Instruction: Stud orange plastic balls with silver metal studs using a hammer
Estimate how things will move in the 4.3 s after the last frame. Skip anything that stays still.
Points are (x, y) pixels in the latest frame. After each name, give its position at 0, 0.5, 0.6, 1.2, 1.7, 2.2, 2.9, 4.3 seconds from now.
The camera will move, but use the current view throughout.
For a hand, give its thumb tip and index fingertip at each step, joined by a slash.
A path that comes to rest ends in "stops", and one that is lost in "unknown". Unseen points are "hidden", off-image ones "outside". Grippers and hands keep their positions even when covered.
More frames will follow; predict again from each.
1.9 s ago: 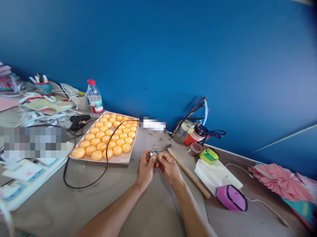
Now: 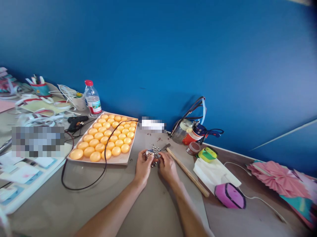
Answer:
right hand: (162, 159)/(157, 154) (161, 158)/(157, 154) (161, 157)/(156, 155) (165, 155)/(164, 153) (165, 153)/(163, 153) (163, 154)/(162, 154) (159, 156)/(159, 157) (165, 152)/(163, 154)

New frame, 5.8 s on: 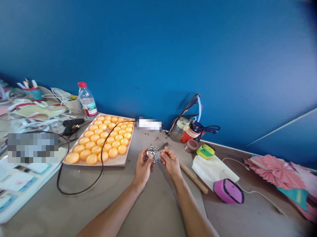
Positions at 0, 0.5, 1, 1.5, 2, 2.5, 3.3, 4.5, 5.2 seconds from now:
silver-studded ball: (151, 153) (152, 155) (153, 156) (153, 156) (152, 156) (148, 154) (141, 156) (143, 156) (146, 157)
wooden-handled hammer: (185, 169) (185, 169) (185, 169) (185, 169) (185, 169) (185, 169) (185, 169) (175, 167) (180, 168)
left hand: (153, 156)/(149, 150) (154, 157)/(151, 150) (155, 157)/(152, 151) (156, 159)/(153, 151) (155, 159)/(153, 152) (151, 154)/(148, 150) (137, 148)/(143, 152) (138, 149)/(145, 155) (143, 150)/(148, 156)
right hand: (162, 153)/(162, 153) (163, 152)/(164, 154) (159, 155)/(159, 155) (158, 156)/(158, 156) (158, 156)/(158, 156) (171, 150)/(169, 152) (173, 155)/(171, 155) (162, 154)/(158, 154) (164, 155)/(160, 156)

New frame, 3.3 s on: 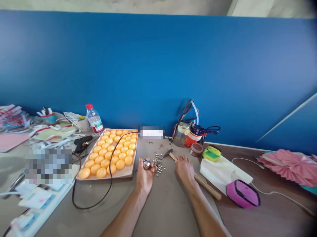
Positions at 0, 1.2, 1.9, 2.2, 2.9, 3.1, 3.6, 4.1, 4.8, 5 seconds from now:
wooden-handled hammer: (193, 174) (180, 171) (185, 173) (187, 175) (189, 176) (188, 178) (188, 175) (188, 176) (185, 176) (185, 176)
left hand: (142, 158)/(149, 160) (143, 158)/(151, 163) (148, 159)/(153, 164) (147, 159)/(152, 165) (143, 158)/(149, 160) (146, 159)/(149, 159) (145, 159)/(148, 159) (144, 158)/(148, 160) (148, 160)/(147, 158) (151, 162)/(147, 159)
right hand: (179, 161)/(177, 161) (166, 161)/(163, 161) (167, 161)/(165, 163) (167, 164)/(165, 166) (174, 158)/(173, 160) (173, 160)/(171, 161) (176, 157)/(174, 156) (171, 159)/(168, 154) (158, 169)/(157, 158) (157, 170)/(156, 159)

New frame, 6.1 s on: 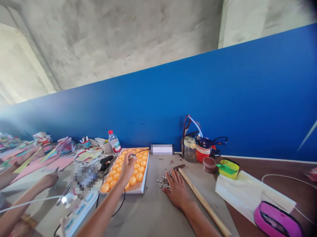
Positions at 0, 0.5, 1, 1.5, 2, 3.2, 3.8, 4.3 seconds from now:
orange plastic ball: hidden hidden hidden hidden (159, 163) (162, 176) stops
left hand: (134, 157)/(134, 153) (130, 159)/(132, 154) (144, 167)/(146, 163) (144, 166)/(148, 164) (158, 161)/(159, 158) (161, 176)/(163, 175) (160, 175)/(162, 171) (161, 176)/(162, 170)
right hand: (166, 189)/(167, 174) (165, 188)/(167, 174) (165, 188)/(167, 175) (166, 188)/(166, 175) (168, 187)/(167, 175) (174, 180)/(171, 181) (172, 178)/(171, 179) (173, 179)/(169, 179)

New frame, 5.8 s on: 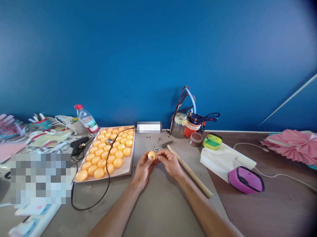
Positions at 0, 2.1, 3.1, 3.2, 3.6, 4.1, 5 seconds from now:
right hand: (158, 157)/(158, 155) (157, 159)/(157, 160) (165, 158)/(162, 156) (165, 158)/(161, 155) (165, 159)/(163, 161) (165, 159)/(164, 159) (163, 159)/(160, 158)

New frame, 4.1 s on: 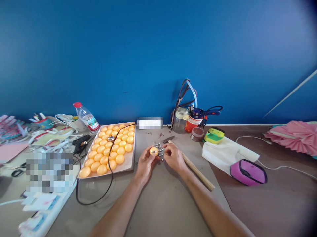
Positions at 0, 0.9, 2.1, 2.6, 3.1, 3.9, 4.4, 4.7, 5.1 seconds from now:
right hand: (166, 154)/(165, 155) (164, 154)/(161, 154) (161, 151)/(161, 149) (158, 153)/(158, 154) (158, 154)/(159, 156) (158, 154)/(159, 155) (157, 155)/(160, 155) (162, 151)/(162, 152) (167, 153)/(163, 151)

